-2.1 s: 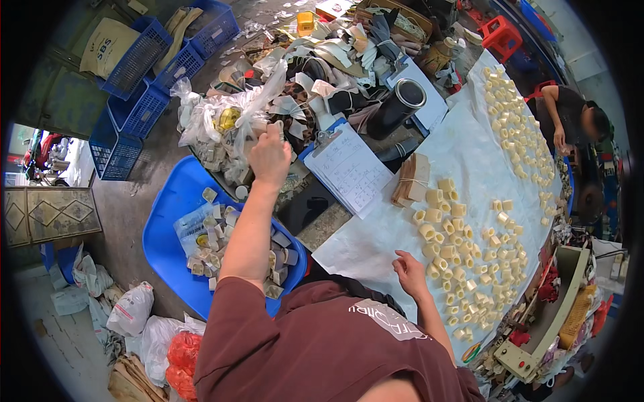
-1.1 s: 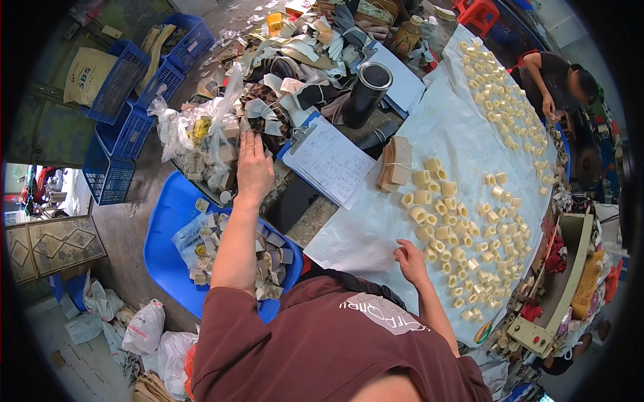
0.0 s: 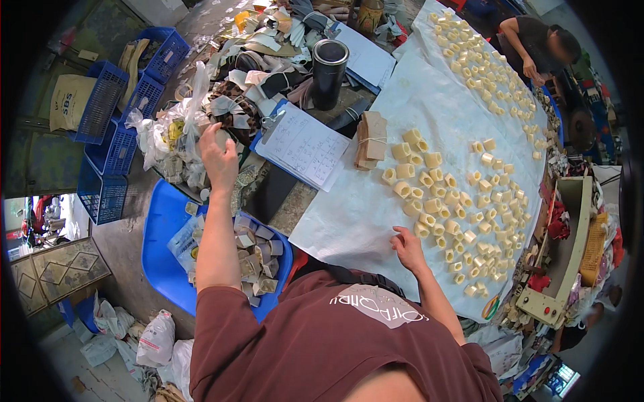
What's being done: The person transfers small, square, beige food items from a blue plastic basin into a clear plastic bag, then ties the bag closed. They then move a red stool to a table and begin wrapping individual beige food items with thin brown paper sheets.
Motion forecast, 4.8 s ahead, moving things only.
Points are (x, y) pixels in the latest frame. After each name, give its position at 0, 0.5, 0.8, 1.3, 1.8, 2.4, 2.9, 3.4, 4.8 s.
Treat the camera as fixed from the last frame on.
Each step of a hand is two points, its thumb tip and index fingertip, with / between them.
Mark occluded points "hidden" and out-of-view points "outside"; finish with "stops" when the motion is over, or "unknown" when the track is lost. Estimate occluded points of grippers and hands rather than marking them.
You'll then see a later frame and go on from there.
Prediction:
large clear plastic bag: hidden hidden hidden hidden hidden (351, 225) (351, 225) (351, 225) (340, 239)
left hand: (228, 139)/(219, 124) (294, 238)/(287, 224) (338, 285)/(327, 276) (352, 346)/(340, 344) (360, 343)/(348, 340) (352, 323)/(343, 312) (330, 325)/(312, 317) (309, 303)/(291, 298) (305, 303)/(292, 298)
right hand: (394, 239)/(394, 229) (410, 254)/(411, 242) (429, 288)/(426, 272) (435, 312)/(428, 302) (419, 320)/(414, 310) (401, 289)/(398, 280) (384, 260)/(379, 250) (374, 209)/(375, 199) (364, 240)/(357, 231)

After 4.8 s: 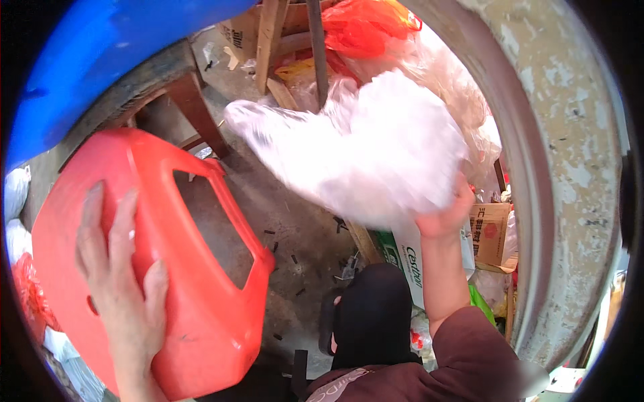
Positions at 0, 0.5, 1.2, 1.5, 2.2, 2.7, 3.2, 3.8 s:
large clear plastic bag: (367, 151) (463, 284) hidden hidden hidden hidden hidden hidden
left hand: (155, 261)/(125, 198) (268, 316)/(190, 211) unknown
right hand: (446, 165)/(437, 138) (535, 231)/(522, 213) unknown

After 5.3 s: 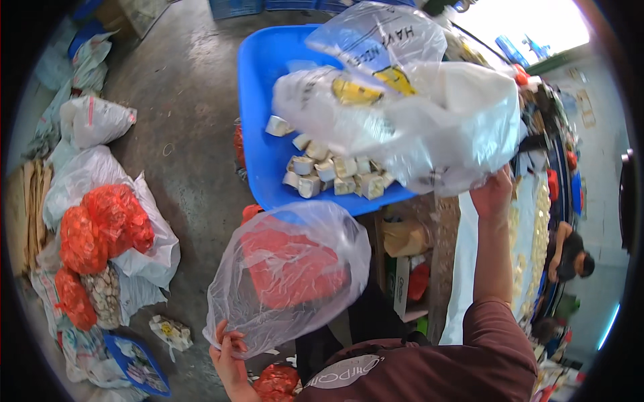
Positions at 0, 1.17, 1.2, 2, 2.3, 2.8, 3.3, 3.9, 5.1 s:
large clear plastic bag: (287, 273) (332, 292) (326, 300) (293, 322) (324, 319) (361, 324) (255, 364) (198, 307) (156, 247)
red plastic stool: (292, 261) (292, 261) (292, 261) (292, 261) (292, 261) (292, 261) (292, 261) (293, 263) (351, 300)
smiley-printed plastic bag: (402, 111) (411, 290) (411, 292) (432, 288) hidden hidden hidden hidden hidden
left hand: (227, 338)/(225, 323) (346, 323)/(339, 314) (339, 324)/(331, 316) (307, 347)/(299, 341) (323, 353)/(317, 343) (306, 390)/(303, 366) outside (150, 334)/(143, 321) (153, 311)/(149, 292)
right hand: (495, 166)/(487, 138) (405, 311)/(412, 308) (408, 310)/(415, 308) (417, 305)/(432, 302) (386, 306)/(389, 298) (452, 310)/(464, 286) (347, 284)/(355, 266) (328, 273)/(344, 254) (332, 250)/(342, 234)

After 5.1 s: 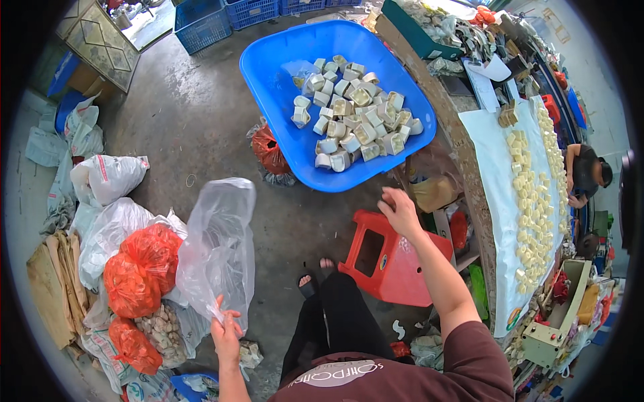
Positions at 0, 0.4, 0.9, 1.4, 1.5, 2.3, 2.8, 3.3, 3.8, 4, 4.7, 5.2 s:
large clear plastic bag: (218, 251) (233, 239) (254, 213) (249, 203) (253, 217) (288, 218) (271, 240) (236, 192) (187, 168) (215, 121) (234, 62) (247, 71)
small crumpled plastic bag: (299, 73) (299, 73) (309, 90) (432, 231) (438, 236) hidden hidden hidden hidden hidden hidden hidden
left hand: (229, 314)/(220, 298) (242, 296)/(231, 286) (248, 265)/(240, 257) (238, 237)/(233, 227) (239, 234)/(235, 225) (271, 231)/(262, 225) (257, 231)/(263, 239) (224, 237)/(227, 235) (158, 253)/(150, 248) (221, 204)/(212, 201) (247, 117)/(234, 120) (271, 125)/(271, 110)
right hand: (379, 205)/(383, 189) (309, 99)/(304, 86) (317, 105)/(319, 105) (445, 249)/(448, 243) (449, 261)/(452, 256) (469, 258)/(471, 260) (455, 233)/(456, 233) (302, 170)/(293, 142) (243, 120)/(242, 113) (230, 67)/(231, 73) (269, 27)/(265, 26) (294, 35)/(287, 33)

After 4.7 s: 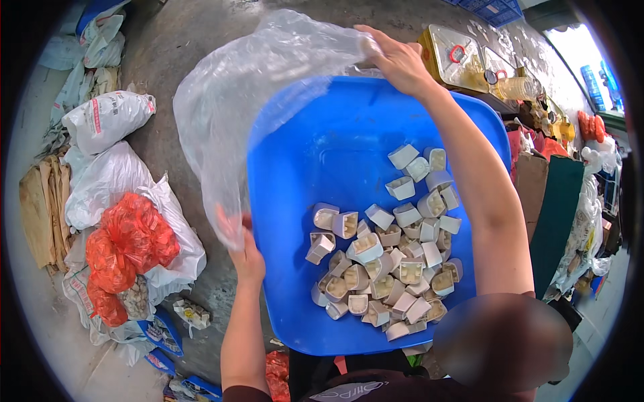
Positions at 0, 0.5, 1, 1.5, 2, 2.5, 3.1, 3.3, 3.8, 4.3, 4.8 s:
large clear plastic bag: (252, 106) (270, 141) (218, 157) (207, 169) (214, 182) (215, 186) (217, 182) (215, 185) (216, 187) (218, 184) (211, 197)
blue plastic basin: (374, 213) (374, 213) (374, 213) (354, 223) (359, 226) (354, 221) (358, 227) (356, 226) (352, 233) (350, 237) (338, 228)
pile of square beige pieces: (390, 251) (390, 251) (390, 251) (343, 251) (321, 232) (311, 225) (291, 211) (284, 204) (275, 192) (262, 173) (245, 175)
left hand: (246, 228)/(231, 207) (272, 268)/(282, 249) (223, 276)/(225, 257) (229, 251)/(222, 235) (230, 253)/(224, 240) (228, 252)/(225, 241) (231, 244)/(232, 236) (228, 245)/(228, 236) (229, 243)/(231, 234) (231, 244)/(232, 232) (219, 240)/(228, 233)
right hand: (363, 45)/(358, 26) (403, 89)/(393, 68) (333, 100)/(329, 78) (245, 115)/(252, 103) (245, 132)/(250, 127) (247, 133)/(251, 126) (246, 137)/(252, 130) (244, 140)/(250, 130) (245, 139)/(252, 128) (246, 139)/(254, 128) (246, 136)/(254, 120)

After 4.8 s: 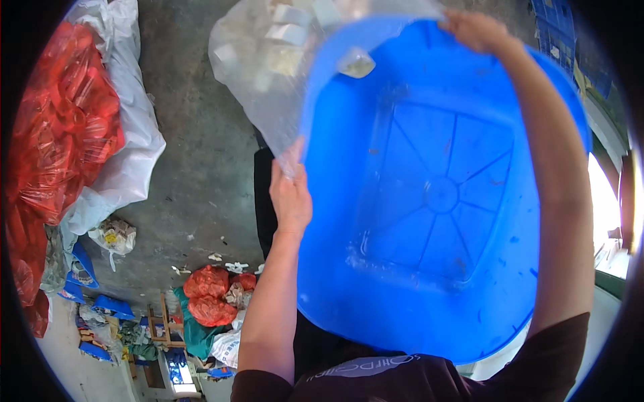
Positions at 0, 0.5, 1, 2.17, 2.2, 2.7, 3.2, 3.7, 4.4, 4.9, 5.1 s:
large clear plastic bag: (287, 55) (310, 46) (298, 35) (348, 45) (350, 44) (398, 36) (247, 227) (215, 290) (200, 221) (203, 203) (201, 205)
blue plastic basin: (438, 191) (436, 203) (420, 189) (480, 235) stops
pile of square beige pieces: (292, 35) (302, 34) (313, 30) (339, 47) (340, 46) (373, 42) (294, 198) (217, 262) (205, 193) (210, 179) (208, 183)
left hand: (302, 162)/(303, 143) (307, 171)/(310, 150) (274, 131)/(290, 126) (287, 127)/(296, 133) (288, 127)/(297, 133) (326, 146)/(331, 159) outside/(337, 400) (200, 312)/(196, 306) (227, 245)/(213, 231) (241, 211)/(238, 200) (246, 228)/(246, 218)
right hand: (441, 34)/(447, 22) (447, 59)/(451, 43) (488, 64)/(499, 56) (551, 229)/(563, 216) (538, 242)/(553, 228) (501, 182)/(527, 146) (404, 127)/(418, 109) (273, 309)/(264, 290) (241, 275)/(238, 269) (231, 263)/(219, 259) (212, 235)/(202, 224)

